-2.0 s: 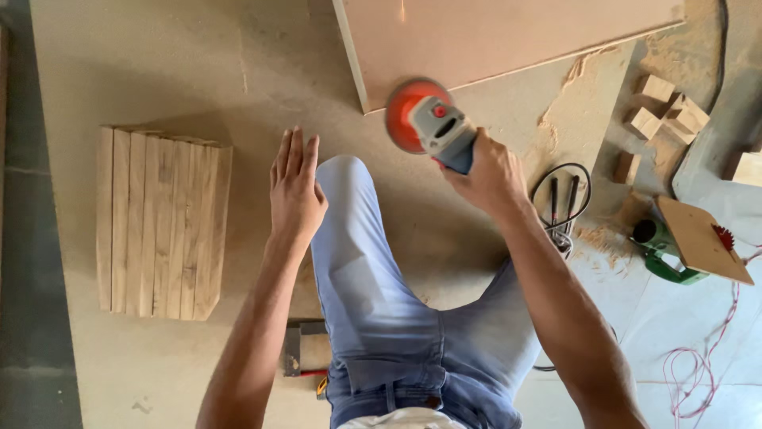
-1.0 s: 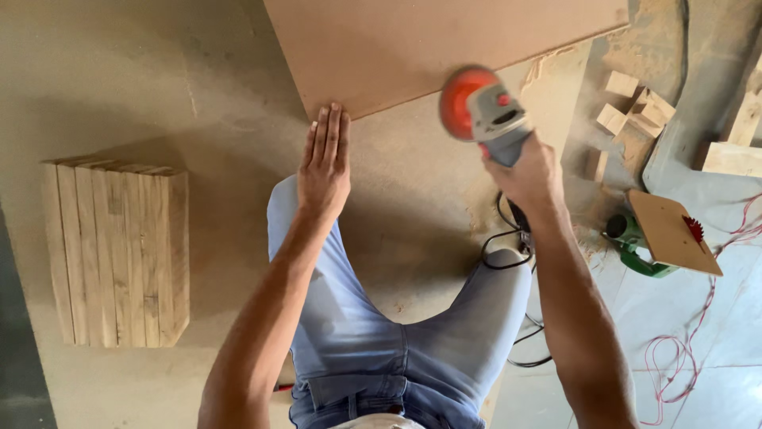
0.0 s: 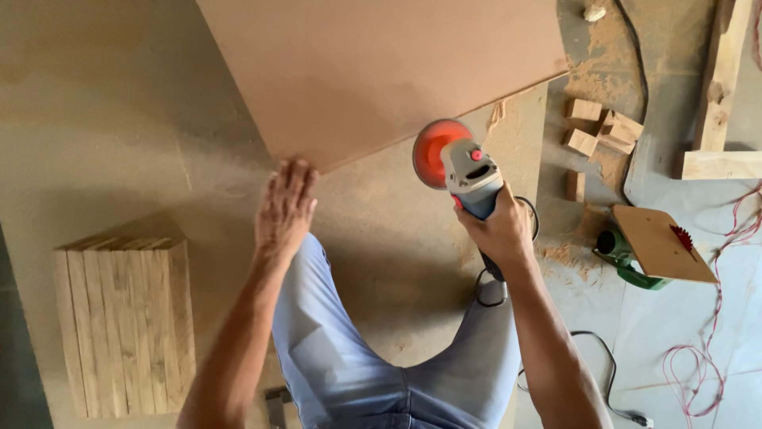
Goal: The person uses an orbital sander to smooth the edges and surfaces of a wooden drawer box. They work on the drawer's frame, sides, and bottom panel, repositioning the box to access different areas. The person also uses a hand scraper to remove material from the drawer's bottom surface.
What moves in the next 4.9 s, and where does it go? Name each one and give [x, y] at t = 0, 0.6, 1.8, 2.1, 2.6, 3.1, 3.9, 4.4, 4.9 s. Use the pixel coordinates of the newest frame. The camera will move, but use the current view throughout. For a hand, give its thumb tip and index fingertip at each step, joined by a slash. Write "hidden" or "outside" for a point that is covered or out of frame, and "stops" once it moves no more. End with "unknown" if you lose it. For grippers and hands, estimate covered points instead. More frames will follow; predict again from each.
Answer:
angle grinder sander with orange disc: [474, 181] [548, 233] [548, 267] [548, 248] [504, 240] [364, 224] [414, 211] [469, 201] [406, 220]
wooden drawer box: [381, 66] [381, 66] [382, 22] [369, 18] [326, 80] [332, 128] [334, 119] stops
left hand: [315, 200]/[311, 167] [494, 97]/[514, 67] outside outside [311, 57]/[281, 3] [227, 249]/[222, 212] [309, 236]/[297, 197] [297, 225]/[267, 191] [279, 213]/[247, 176]
right hand: [458, 208]/[486, 180] [551, 229]/[545, 222] [553, 266]/[544, 252] [553, 245]/[537, 234] [500, 241]/[498, 228] [367, 257]/[393, 233] [408, 242]/[441, 219] [454, 227]/[482, 210] [396, 244]/[431, 229]

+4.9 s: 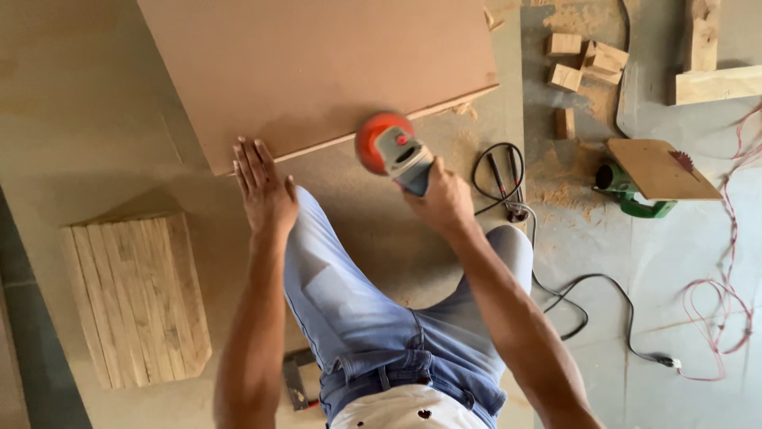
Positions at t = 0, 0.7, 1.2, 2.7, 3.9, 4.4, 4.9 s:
angle grinder sander with orange disc: [407, 162] [431, 144] [477, 134] [511, 121] [509, 120] [435, 144] [502, 131]
left hand: [289, 176]/[254, 142] [330, 167]/[314, 127] [335, 172]/[322, 131] [343, 162]/[332, 120] [343, 165]/[318, 124] [339, 174]/[321, 127] [341, 174]/[320, 127]
right hand: [401, 185]/[433, 167] [423, 170]/[454, 155] [461, 161]/[490, 145] [493, 146]/[520, 136] [491, 144]/[520, 138] [432, 169]/[462, 153] [488, 155]/[518, 146]

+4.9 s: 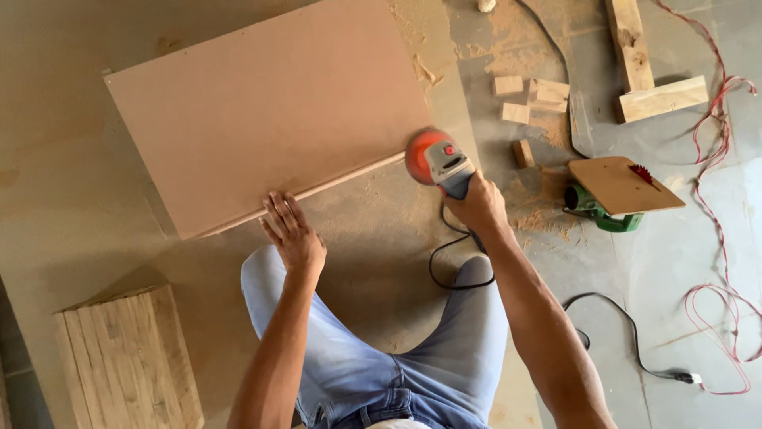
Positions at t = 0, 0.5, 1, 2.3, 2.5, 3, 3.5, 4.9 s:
angle grinder sander with orange disc: [450, 170] [487, 159] [396, 190] [414, 180] [474, 152] [444, 168] [425, 175] [718, 96]
wooden drawer box: [272, 110] [272, 110] [272, 110] [272, 110] [272, 110] [272, 110] [272, 110] [292, 115]
left hand: [312, 233]/[284, 195] [309, 233]/[285, 193] [311, 237]/[284, 193] [313, 238]/[284, 193] [308, 232]/[285, 191] [308, 230]/[284, 189] [309, 233]/[284, 192] [250, 232]/[216, 206]
right hand: [442, 194]/[469, 182] [470, 184]/[495, 174] [399, 212]/[423, 196] [411, 203]/[438, 187] [462, 177]/[484, 161] [436, 198]/[458, 174] [421, 199]/[444, 178] [667, 121]/[697, 95]

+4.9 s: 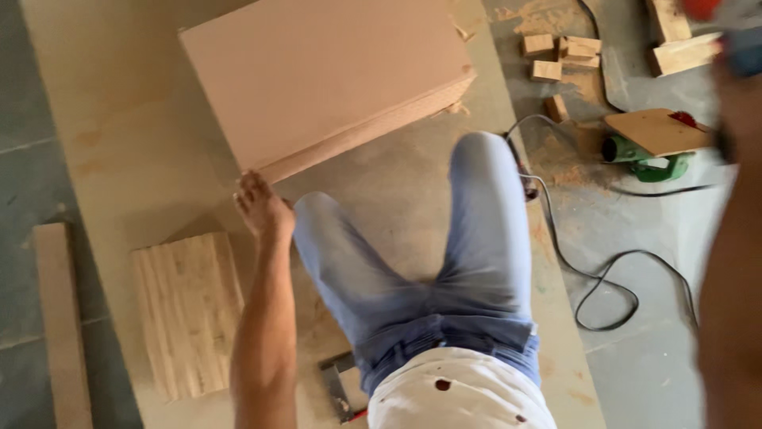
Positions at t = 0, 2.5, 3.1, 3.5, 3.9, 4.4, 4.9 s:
angle grinder sander with orange disc: [738, 50] [521, 14] outside [372, 99] [375, 105] [458, 40] [452, 21]
wooden drawer box: [327, 74] hidden [243, 22] [234, 21] [233, 21] [242, 34] [235, 30]
right hand: [687, 79]/[718, 51] [527, 8]/outside [469, 57]/[465, 15] [400, 141]/[412, 80] [403, 140]/[416, 83] [474, 90]/[484, 35] [464, 77]/[477, 16]

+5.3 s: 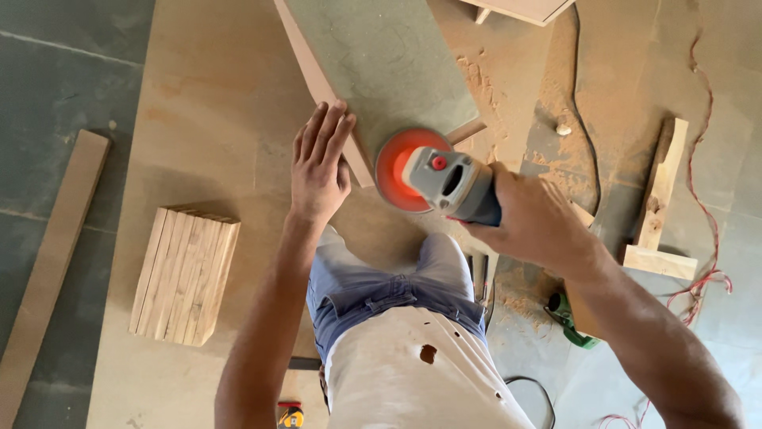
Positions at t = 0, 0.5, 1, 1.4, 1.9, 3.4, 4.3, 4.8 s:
angle grinder sander with orange disc: [450, 185] [539, 167] [599, 152] [484, 186] [486, 186] [592, 144] [498, 173] [603, 154]
wooden drawer box: [379, 72] [383, 72] [391, 72] [385, 53] [385, 53] [388, 64] [380, 66] [380, 80]
left hand: [331, 153]/[348, 116] [333, 154]/[349, 116] [336, 153]/[351, 116] [341, 157]/[357, 116] [345, 161]/[365, 123] [344, 158]/[362, 118] [337, 157]/[358, 117] [360, 200]/[381, 174]
right hand: [460, 222]/[492, 186] [533, 208]/[558, 176] [576, 199]/[602, 158] [491, 226]/[520, 194] [491, 227]/[510, 194] [569, 190]/[595, 150] [505, 216]/[526, 182] [581, 189]/[601, 158]

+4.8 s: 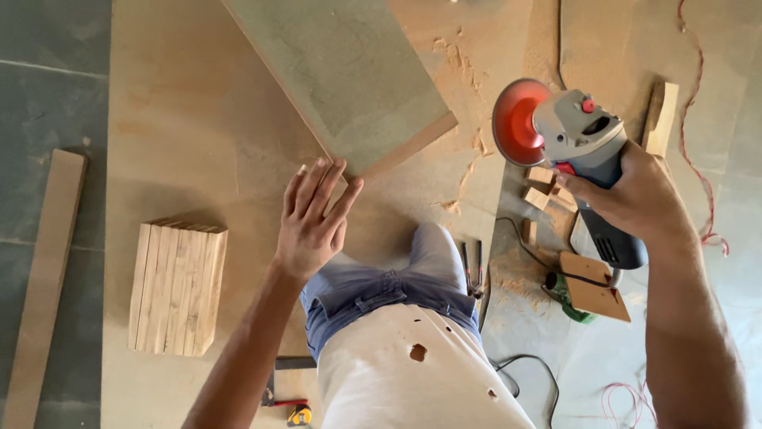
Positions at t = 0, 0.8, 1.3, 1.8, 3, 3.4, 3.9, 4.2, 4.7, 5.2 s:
angle grinder sander with orange disc: [586, 145] [443, 201] [524, 165] [511, 170] [601, 146] [625, 168] [595, 244] [570, 234] [565, 213] [555, 177]
wooden drawer box: [343, 74] [343, 74] [343, 74] [343, 74] [327, 60] [260, 58] [268, 165] stops
left hand: [340, 206]/[359, 179] [292, 214]/[298, 182] [320, 207]/[328, 178] [338, 212]/[346, 182] [415, 141]/[441, 106] [483, 98]/[477, 81] [536, 183]/[543, 170] [477, 230]/[483, 221] [460, 229]/[467, 221] [356, 227]/[355, 224]
right hand: [564, 182]/[584, 149] [458, 242]/[473, 197] [522, 213]/[543, 180] [514, 216]/[535, 176] [584, 167]/[585, 153] [604, 179]/[615, 166] [582, 251]/[600, 251] [563, 236]/[562, 238] [562, 214]/[557, 218] [542, 190]/[552, 195]

